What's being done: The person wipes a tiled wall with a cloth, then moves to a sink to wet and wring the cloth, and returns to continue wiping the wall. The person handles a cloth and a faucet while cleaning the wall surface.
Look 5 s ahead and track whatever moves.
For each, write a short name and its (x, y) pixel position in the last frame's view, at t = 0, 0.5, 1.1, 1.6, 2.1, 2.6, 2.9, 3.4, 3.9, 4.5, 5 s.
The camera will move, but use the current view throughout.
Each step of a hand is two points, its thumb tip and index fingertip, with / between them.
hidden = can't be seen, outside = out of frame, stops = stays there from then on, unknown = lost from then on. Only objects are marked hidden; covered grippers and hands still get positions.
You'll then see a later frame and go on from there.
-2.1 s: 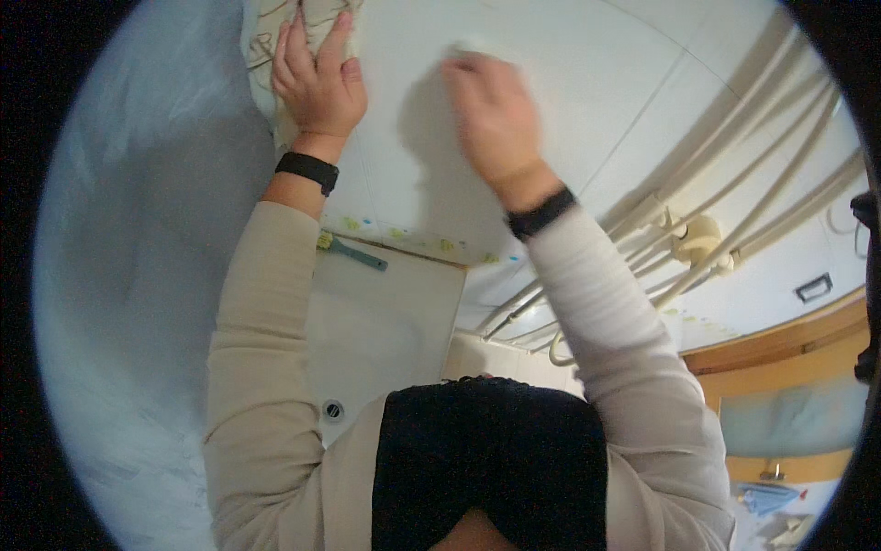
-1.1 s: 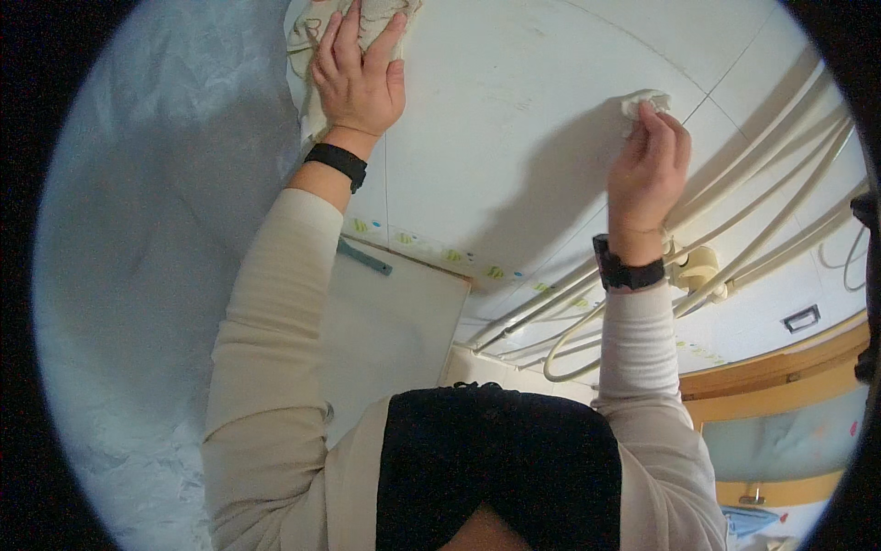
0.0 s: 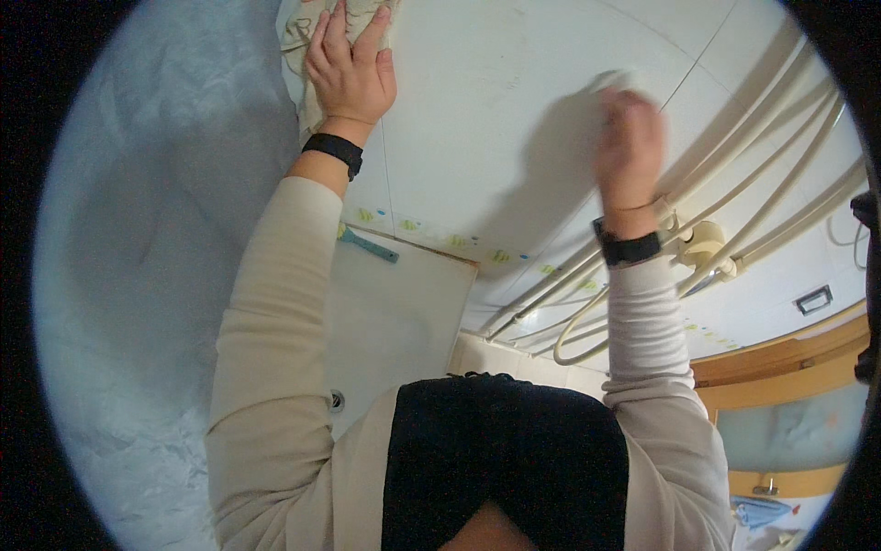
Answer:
small white cloth: (618, 81) (585, 73) (507, 116) (459, 225) (485, 249) (564, 173) (562, 168) (556, 165) (487, 237) (499, 211) hidden
cream patterned towel: (330, 34) (310, 69) (279, 118) (283, 133) (291, 134) (282, 134) (285, 136) (295, 144) hidden hidden (313, 47)
left hand: (385, 50)/(393, 13) (373, 52)/(375, 9) (383, 49)/(375, 4) (383, 46)/(384, 5) (377, 45)/(379, 4) (379, 46)/(382, 5) (379, 46)/(376, 3) (376, 44)/(377, 5) (378, 41)/(379, 1) (377, 42)/(380, 2) (377, 52)/(380, 20)
right hand: (608, 117)/(604, 94) (583, 122)/(578, 94) (516, 158)/(505, 135) (461, 244)/(459, 238) (482, 266)/(483, 254) (579, 185)/(575, 173) (561, 196)/(558, 181) (552, 195)/(545, 172) (495, 255)/(490, 242) (508, 236)/(499, 218) (434, 293)/(415, 273)

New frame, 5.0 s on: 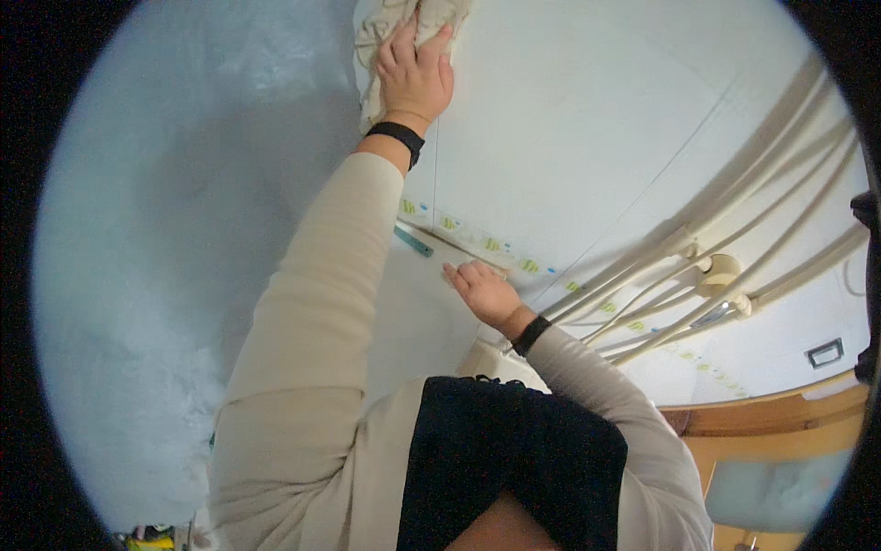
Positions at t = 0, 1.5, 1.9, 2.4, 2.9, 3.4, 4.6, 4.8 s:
small white cloth: hidden (368, 364) (343, 342) (324, 362) (321, 368) (331, 355) (330, 366) (331, 365)
green soap bar: hidden (219, 452) (219, 452) (219, 452) (219, 452) (222, 437) stops
cream patterned towel: (406, 41) (430, 159) stops
left hand: (445, 58)/(451, 30) (310, 409)/(284, 392) (292, 356)/(279, 343) (270, 374)/(260, 357) (297, 455)/(287, 446) (237, 431)/(228, 431) (234, 443)/(220, 439) (230, 446)/(216, 439)
right hand: (462, 289)/(448, 267) (363, 365)/(366, 353) (336, 334)/(335, 335) (317, 347)/(315, 348) (307, 360)/(305, 359) (315, 347)/(324, 348) (323, 363)/(321, 359) (323, 360)/(321, 357)

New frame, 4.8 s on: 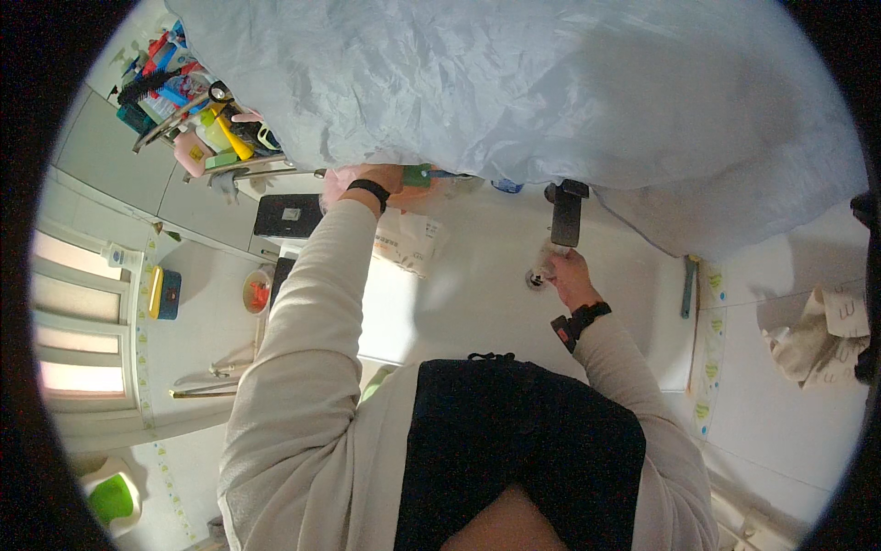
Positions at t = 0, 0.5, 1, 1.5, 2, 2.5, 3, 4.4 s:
small white cloth: (545, 262) (544, 262) (551, 262) (555, 264) (543, 254) (523, 277) (523, 264) (509, 269)
green soap bar: (416, 175) (418, 173) (403, 198) (525, 272) (535, 267) (536, 257) (518, 274) (510, 262)
left hand: (401, 184)/(397, 166) (398, 183)/(394, 169) (393, 229)/(390, 198) (521, 284)/(528, 268) (528, 283)/(541, 256) (529, 272)/(537, 249) (515, 242)/(533, 253) (506, 228)/(511, 223)
right hand: (549, 252)/(546, 247) (547, 253)/(546, 247) (556, 244)/(552, 246) (559, 251)/(551, 250) (547, 273)/(540, 261) (536, 283)/(528, 274) (523, 273)/(517, 265) (523, 292)/(515, 273)

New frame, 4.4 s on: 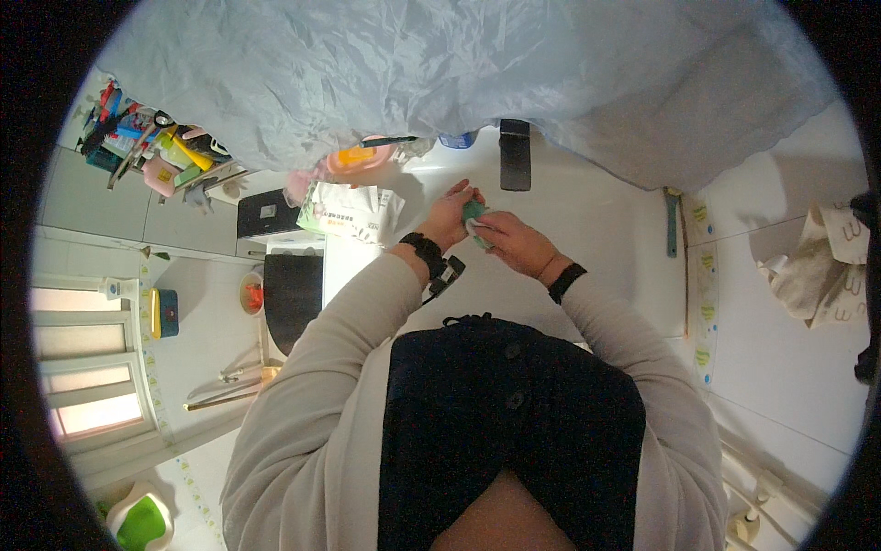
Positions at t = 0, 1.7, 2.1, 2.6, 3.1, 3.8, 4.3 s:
small white cloth: (472, 226) (484, 222) (504, 211) (512, 215) (511, 225) (514, 213) (509, 206)
green soap bar: (475, 219) (478, 238) (488, 215) (417, 197) (358, 151) stops
left hand: (467, 185)/(474, 181) (480, 207)/(488, 210) (471, 205)/(479, 202) (418, 195)/(420, 189) (374, 154)/(372, 141) (504, 205)/(506, 203) (497, 190)/(493, 195)
right hand: (490, 247)/(478, 229) (490, 245)/(482, 232) (510, 218)/(499, 207) (515, 221)/(509, 206) (513, 208)/(509, 211) (512, 192)/(510, 195) (515, 196)/(512, 195)

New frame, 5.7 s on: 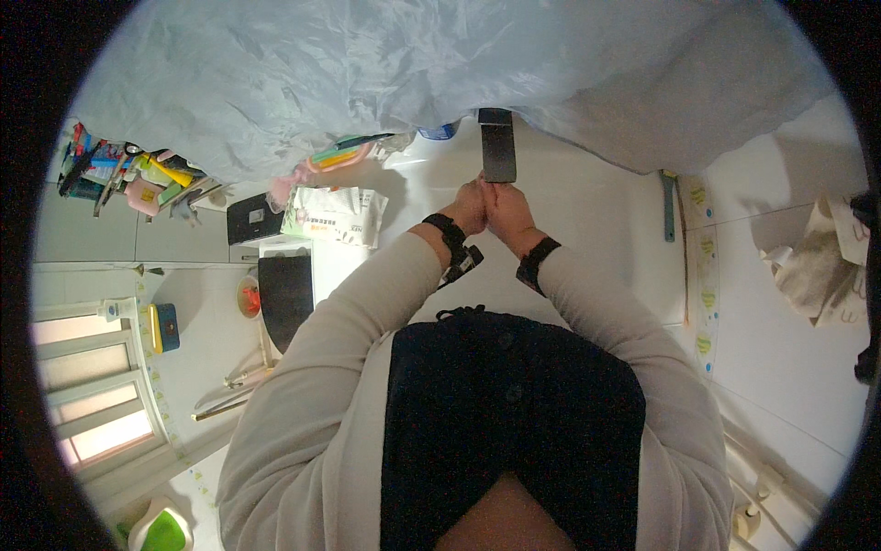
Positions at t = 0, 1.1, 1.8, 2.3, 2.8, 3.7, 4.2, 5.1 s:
small white cloth: hidden (498, 211) (497, 205) (503, 208) (535, 189) (518, 169) (517, 170) (518, 183)
left hand: (508, 190)/(510, 195) (500, 190)/(507, 192) (492, 198)/(498, 196) (474, 208)/(480, 196) (522, 185)/(522, 191) (529, 198)/(518, 208) (510, 169)/(506, 179) (497, 192)/(493, 178)
right hand: (483, 196)/(488, 194) (483, 187)/(488, 192) (498, 182)/(491, 183) (496, 193)/(499, 195) (523, 177)/(523, 179) (519, 171)/(516, 171) (527, 167)/(517, 170) (534, 172)/(532, 174)

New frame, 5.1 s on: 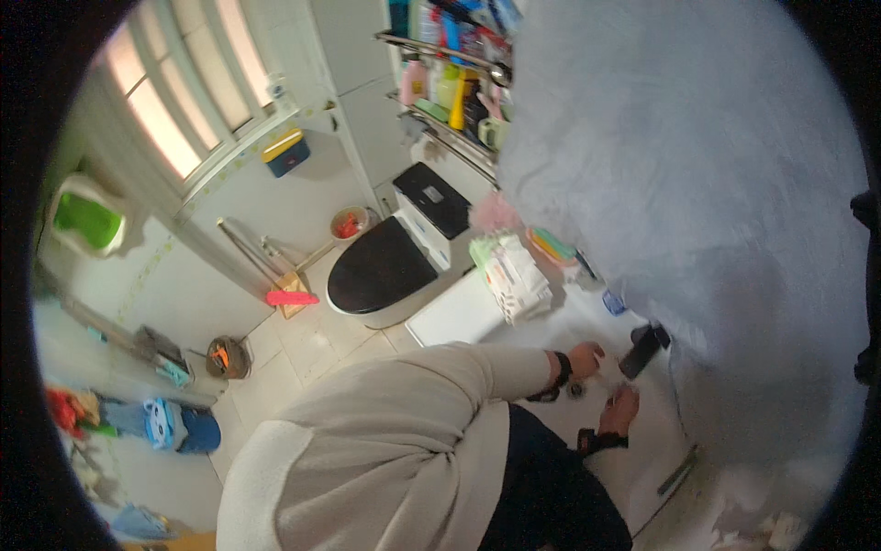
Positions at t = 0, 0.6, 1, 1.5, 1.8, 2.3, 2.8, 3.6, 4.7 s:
small white cloth: (610, 377) (601, 372) (595, 375) (599, 378) (607, 358) (607, 365) (601, 371) (601, 372) (591, 378)
left hand: (593, 370)/(599, 359) (599, 367)/(602, 355) (597, 374)/(598, 374) (602, 342)/(605, 336) (610, 346)/(617, 334) (610, 354)/(616, 338) (601, 366)/(595, 360) (598, 361)/(596, 353) (611, 360)/(607, 366)
right hand: (627, 381)/(623, 381) (597, 373)/(599, 364) (602, 372)/(601, 375) (604, 367)/(603, 368) (609, 364)/(607, 366) (611, 368)/(608, 366) (610, 374)/(609, 375) (592, 384)/(597, 391) (583, 399)/(591, 394)

